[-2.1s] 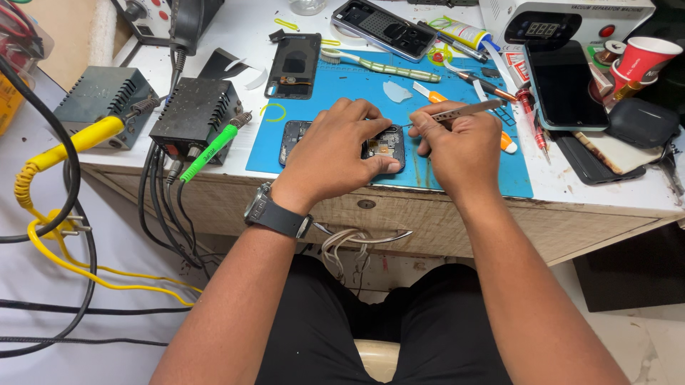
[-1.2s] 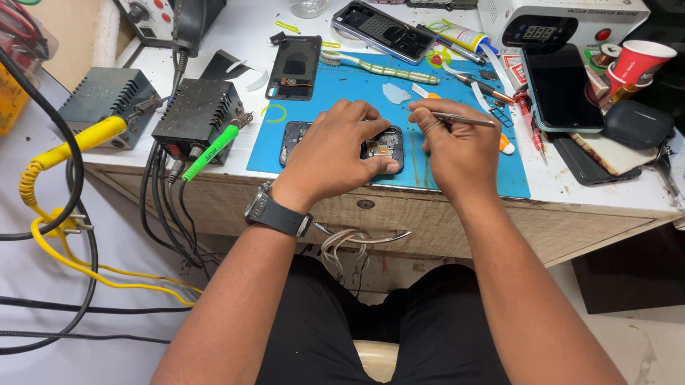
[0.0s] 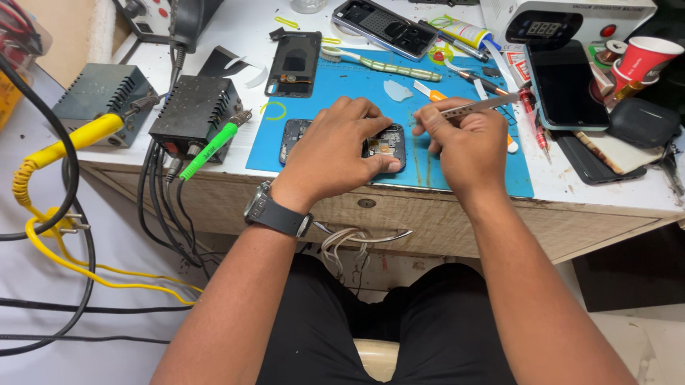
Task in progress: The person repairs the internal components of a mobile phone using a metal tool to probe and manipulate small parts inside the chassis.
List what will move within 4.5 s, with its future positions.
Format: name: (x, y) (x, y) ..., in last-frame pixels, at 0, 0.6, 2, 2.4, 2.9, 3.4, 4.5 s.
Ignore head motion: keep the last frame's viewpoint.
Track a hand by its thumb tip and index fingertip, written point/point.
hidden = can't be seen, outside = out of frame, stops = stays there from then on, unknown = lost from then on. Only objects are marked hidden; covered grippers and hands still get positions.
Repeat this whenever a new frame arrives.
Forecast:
metal tweezers: (462, 110) (455, 108) (492, 109) (493, 111) (500, 111) (517, 112) (513, 113)
left hand: (400, 169)/(390, 123) (400, 169)/(390, 125) (397, 98)/(391, 105) (389, 93)/(393, 87) (382, 126)/(385, 120) (387, 126)/(385, 118) (380, 120)/(380, 116)
right hand: (423, 108)/(419, 116) (419, 111)/(414, 117) (453, 93)/(446, 94) (455, 92)/(447, 96) (463, 91)/(454, 96) (483, 88)/(469, 92) (479, 90)/(465, 96)

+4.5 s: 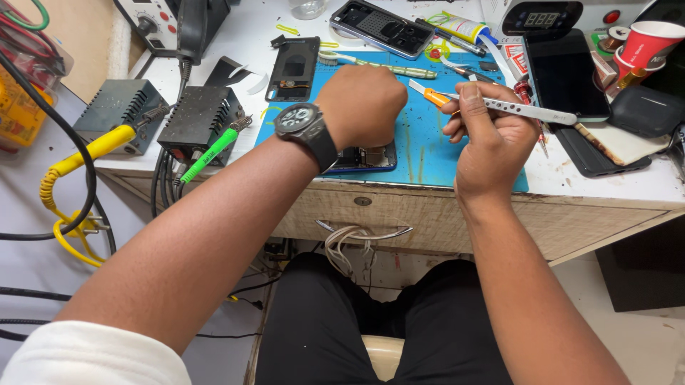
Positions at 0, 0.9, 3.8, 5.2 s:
metal tweezers: (507, 107) (513, 107) hidden (469, 114)
left hand: (379, 120)/(379, 116) (382, 131)/(381, 121) (317, 348)/(306, 343) (379, 173)/(408, 142)
right hand: (470, 85)/(458, 92) (476, 85)/(463, 89) (464, 333)/(463, 333) (437, 99)/(424, 93)

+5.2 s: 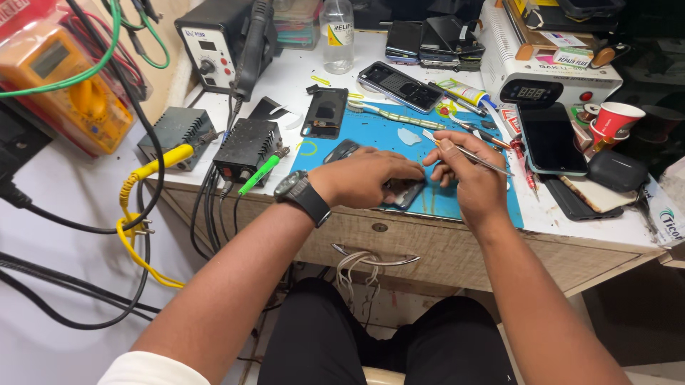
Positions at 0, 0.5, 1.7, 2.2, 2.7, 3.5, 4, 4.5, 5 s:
metal tweezers: (471, 156) (484, 143) (473, 176) (467, 182) (474, 181) (469, 185) (462, 195) (471, 187) (466, 195)
left hand: (394, 199)/(420, 176) (422, 203)/(408, 163) (406, 200)/(409, 168) stops
right hand: (446, 143)/(435, 137) (449, 140)/(439, 142) (430, 180)/(438, 182) (429, 182)/(436, 183) (434, 181)/(440, 181) (428, 186)/(437, 187) (425, 185)/(432, 187) (432, 186)/(438, 185) (426, 189)/(434, 191)

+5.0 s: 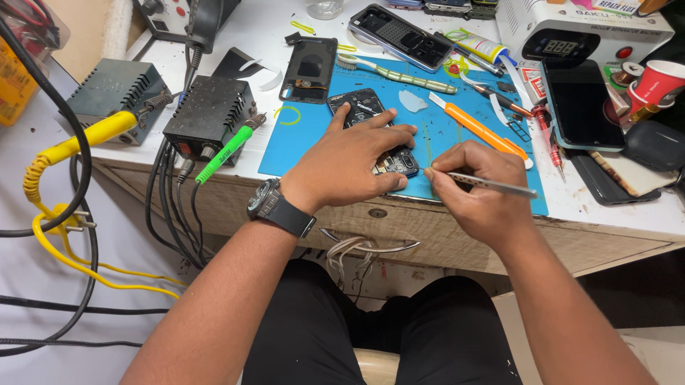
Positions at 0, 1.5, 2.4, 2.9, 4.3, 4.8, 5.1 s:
metal tweezers: (479, 182) (484, 174) (486, 173) (487, 169) (491, 170) (486, 171) (485, 171)

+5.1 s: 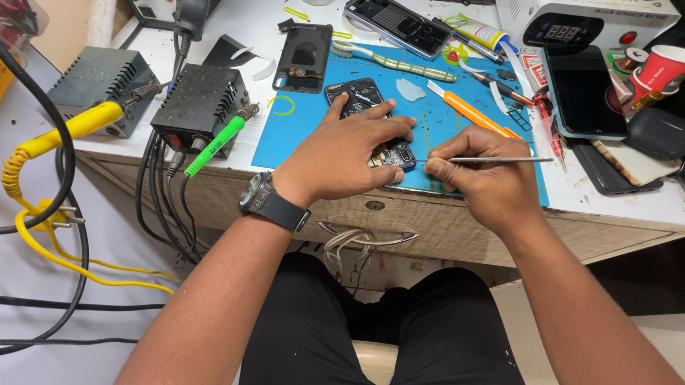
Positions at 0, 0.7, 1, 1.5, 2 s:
metal tweezers: (484, 159) (479, 165) (488, 159) (484, 152) (486, 141)

